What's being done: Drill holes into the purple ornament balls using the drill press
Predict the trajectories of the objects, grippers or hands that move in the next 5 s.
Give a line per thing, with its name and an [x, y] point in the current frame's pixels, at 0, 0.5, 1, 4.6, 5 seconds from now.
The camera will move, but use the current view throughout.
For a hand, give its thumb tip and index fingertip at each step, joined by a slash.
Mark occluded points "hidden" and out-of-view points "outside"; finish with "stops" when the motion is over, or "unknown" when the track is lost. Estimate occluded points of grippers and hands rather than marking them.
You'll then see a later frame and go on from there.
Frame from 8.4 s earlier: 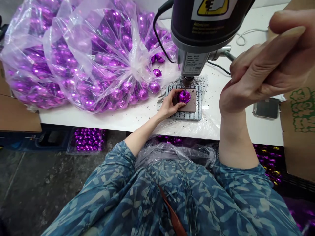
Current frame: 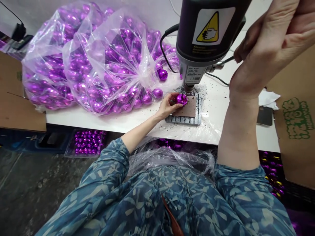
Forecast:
purple ornament ball: [162, 75] [162, 75] [162, 75] [176, 99] [182, 102]

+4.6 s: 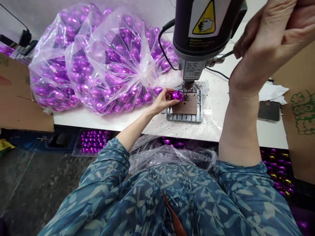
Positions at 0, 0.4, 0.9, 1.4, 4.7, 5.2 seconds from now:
drill press feed lever: hidden [229, 54] [226, 59] [224, 65] hidden hidden
purple ornament ball: [177, 96] [183, 99] [186, 100] [186, 100] hidden hidden
purple ornament ball: hidden hidden hidden hidden [177, 92] [184, 99]
left hand: [180, 101]/[175, 91] [185, 106]/[183, 93] [189, 107]/[185, 95] [189, 107]/[185, 95] [178, 93]/[176, 87] [186, 106]/[182, 93]

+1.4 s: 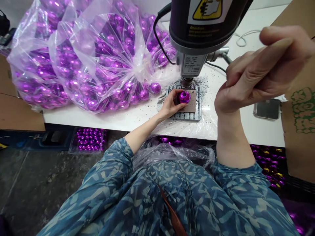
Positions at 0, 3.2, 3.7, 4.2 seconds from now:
drill press feed lever: [228, 60] hidden hidden [229, 53]
purple ornament ball: hidden [175, 88] [183, 96] [185, 97]
left hand: [188, 105]/[184, 91] [176, 90]/[174, 83] [184, 103]/[180, 89] [186, 105]/[184, 91]

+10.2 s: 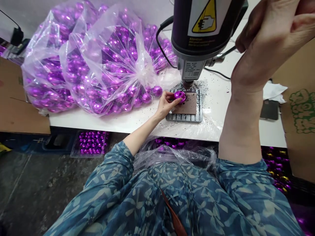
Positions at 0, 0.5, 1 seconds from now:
left hand: [183, 97]/[173, 95] [186, 105]/[181, 95] [188, 106]/[183, 95]

